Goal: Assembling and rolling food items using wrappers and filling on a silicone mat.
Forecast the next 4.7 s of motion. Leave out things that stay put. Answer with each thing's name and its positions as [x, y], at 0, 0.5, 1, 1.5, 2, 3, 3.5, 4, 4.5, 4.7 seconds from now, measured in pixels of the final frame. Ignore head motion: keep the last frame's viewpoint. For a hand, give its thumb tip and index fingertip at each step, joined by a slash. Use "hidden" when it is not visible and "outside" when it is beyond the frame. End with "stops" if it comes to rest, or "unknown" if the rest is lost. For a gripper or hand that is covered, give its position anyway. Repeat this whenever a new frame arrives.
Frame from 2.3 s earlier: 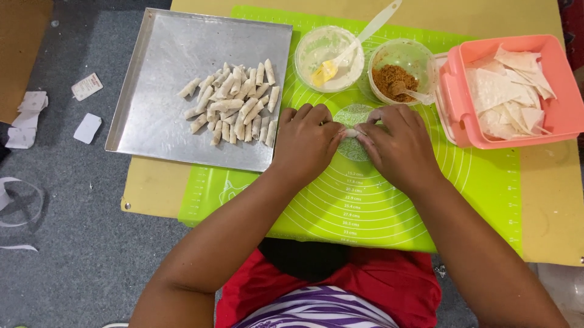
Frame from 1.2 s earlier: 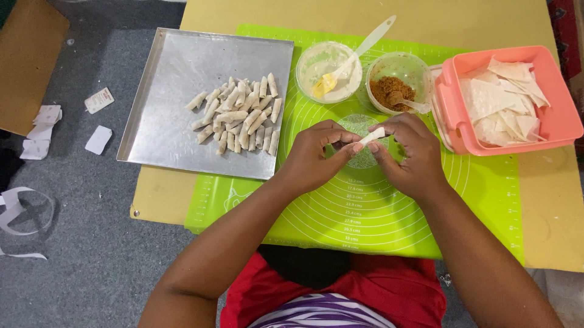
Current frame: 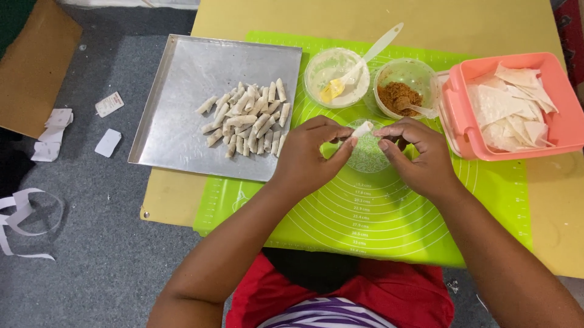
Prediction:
small rolled spring roll: [361, 130] [217, 100] [221, 115] stops
triangular pastry wrapper: hidden hidden hidden hidden [496, 103] [418, 136] [390, 124] [377, 125] [391, 149] [373, 161]
left hand: [353, 140]/[353, 133] [211, 113]/[205, 108] [190, 119]/[190, 115] [377, 126]/[373, 117] [472, 165]/[483, 119] [419, 130]/[410, 125] [375, 127]/[376, 106] [371, 116]/[370, 109] [381, 143]/[380, 131] [361, 140]/[359, 128]
right hand: [381, 139]/[379, 132] [303, 159]/[300, 142] [282, 155]/[279, 140] [417, 119]/[415, 113] [500, 110]/[500, 109] [421, 128]/[420, 118] [404, 120]/[402, 117] [388, 145]/[391, 137] [395, 131]/[398, 126] [380, 143]/[384, 131]

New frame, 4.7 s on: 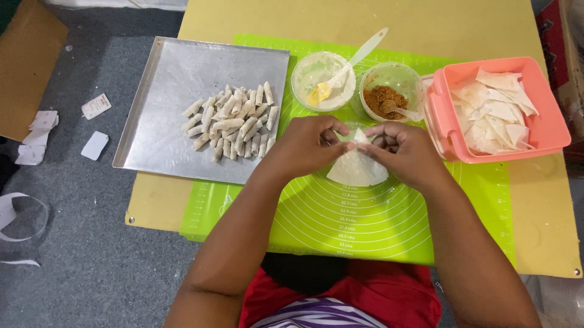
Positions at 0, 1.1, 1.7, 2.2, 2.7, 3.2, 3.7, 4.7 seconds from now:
triangular pastry wrapper: [358, 164] [350, 170] stops
clear tub of white paste: [323, 82] [318, 75] [349, 102] [324, 85] [316, 80] stops
pastry brush with yellow bristles: [346, 68] [346, 64] [394, 113] [427, 109] [436, 110] [408, 125] [392, 128] [396, 122]
left hand: [344, 144]/[343, 132] [287, 89]/[287, 66] [315, 103]/[321, 76] [292, 94]/[290, 69] [292, 92]/[290, 72] [334, 139]/[315, 137] [334, 167]/[326, 152] [338, 172]/[327, 155]
right hand: [364, 147]/[368, 135] [355, 150]/[353, 132] [419, 112]/[410, 109] [460, 106]/[448, 109] [471, 98]/[455, 106] [436, 102]/[420, 112] [412, 109]/[398, 117] [416, 109]/[402, 115]

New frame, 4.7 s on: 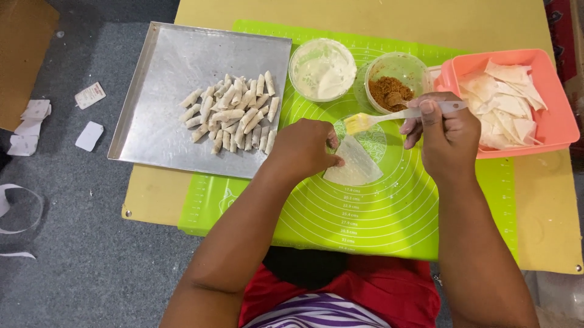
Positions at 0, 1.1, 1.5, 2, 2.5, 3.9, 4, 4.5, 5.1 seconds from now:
pastry brush with yellow bristles: [403, 115] [408, 117] [414, 107] [406, 113] [405, 113] [417, 85] [417, 76] [352, 55] [352, 55]
left hand: [343, 165]/[332, 148] [342, 166]/[331, 150] [337, 161]/[331, 145] [342, 165]/[324, 155] [344, 166]/[323, 155] [351, 154]/[339, 131] [346, 134]/[339, 124] [327, 111]/[324, 115] [344, 128]/[332, 150]
right hand: [428, 101]/[412, 107] [437, 98]/[422, 110] [450, 94]/[429, 99] [437, 99]/[419, 106] [436, 98]/[420, 106] [457, 84]/[438, 84] [455, 76]/[437, 72] [401, 64]/[394, 44] [370, 154]/[363, 147]

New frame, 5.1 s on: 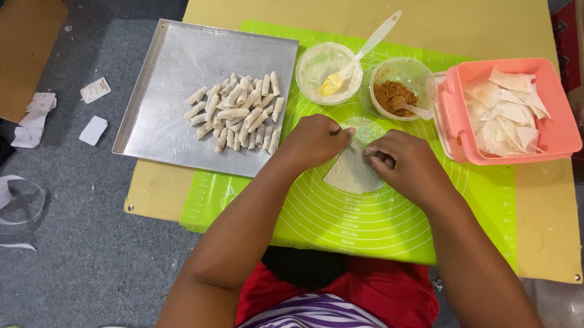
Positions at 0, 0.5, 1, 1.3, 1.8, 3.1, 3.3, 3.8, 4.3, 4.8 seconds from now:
clear tub of brown filling: [401, 88] [401, 88] [401, 88] [401, 88] [401, 88] [400, 87] [398, 88] [399, 93] [413, 100] [406, 98]
small clear plastic spoon: [412, 108] [412, 108] [412, 108] [412, 108] [412, 116] [395, 114] [391, 121] [403, 119] [408, 115] [426, 104]
left hand: [347, 131]/[335, 152] [350, 129]/[346, 132] [345, 126]/[345, 123] [353, 119]/[351, 111] [388, 110]/[375, 122] [376, 114]/[374, 120] [374, 113]/[374, 120] [375, 114]/[376, 123] [386, 121]/[385, 128] [381, 118]/[381, 127]
right hand: [372, 158]/[365, 150] [373, 160]/[363, 147] [373, 156]/[370, 141] [425, 117]/[423, 110] [432, 119]/[427, 118] [408, 122]/[410, 125] [401, 126]/[402, 128] [425, 120]/[419, 133] [430, 115]/[422, 125] [454, 113]/[444, 118]

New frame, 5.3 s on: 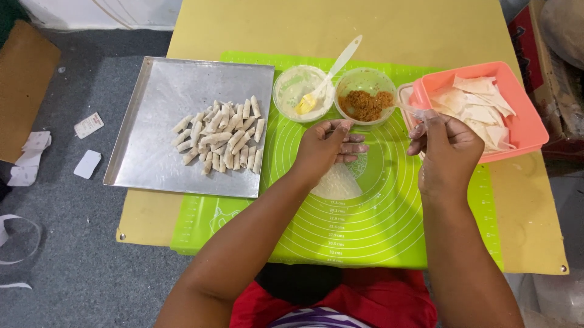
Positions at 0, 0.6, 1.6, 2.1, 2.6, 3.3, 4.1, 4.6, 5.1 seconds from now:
triangular pastry wrapper: [337, 181] [337, 181] [335, 181] [334, 179] [334, 170] [332, 167] stops
small clear plastic spoon: [404, 107] [367, 132] [361, 163] [360, 162] [360, 162] [362, 158] [347, 167] [345, 171] [360, 143]
left hand: [349, 123]/[354, 125] [324, 123]/[325, 131] [334, 147]/[331, 147] [329, 145]/[327, 150] [325, 142]/[327, 141] [309, 144]/[311, 144] [308, 159]/[303, 157] stops
right hand: [428, 114]/[418, 126] [393, 129]/[383, 132] [380, 152]/[376, 155] [381, 153]/[376, 156] [382, 153]/[376, 155] [387, 156]/[379, 154] [367, 169]/[364, 164] [367, 173]/[362, 171] [380, 157]/[374, 156]

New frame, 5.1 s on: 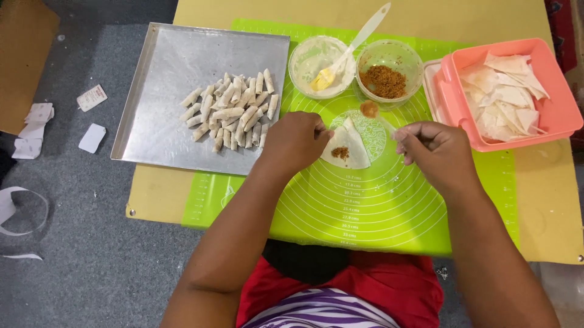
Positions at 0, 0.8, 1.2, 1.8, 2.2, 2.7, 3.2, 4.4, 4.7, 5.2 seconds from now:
small clear plastic spoon: [383, 122] [398, 94] stops
left hand: [325, 133]/[321, 135] [324, 167]/[326, 155] [329, 164]/[333, 159] [332, 158]/[333, 154] [335, 158]/[336, 154] [338, 161]/[340, 151] [339, 157]/[345, 149] [341, 160]/[340, 157] [338, 154]/[336, 153] [339, 153]/[332, 151]
right hand: [404, 138]/[398, 136] [419, 101]/[414, 106] [370, 165]/[368, 158] [366, 170]/[367, 159] [367, 165]/[366, 160] [374, 163]/[365, 160] [374, 156]/[363, 151] [369, 165]/[370, 161] [369, 155]/[370, 154] [368, 152]/[372, 150]

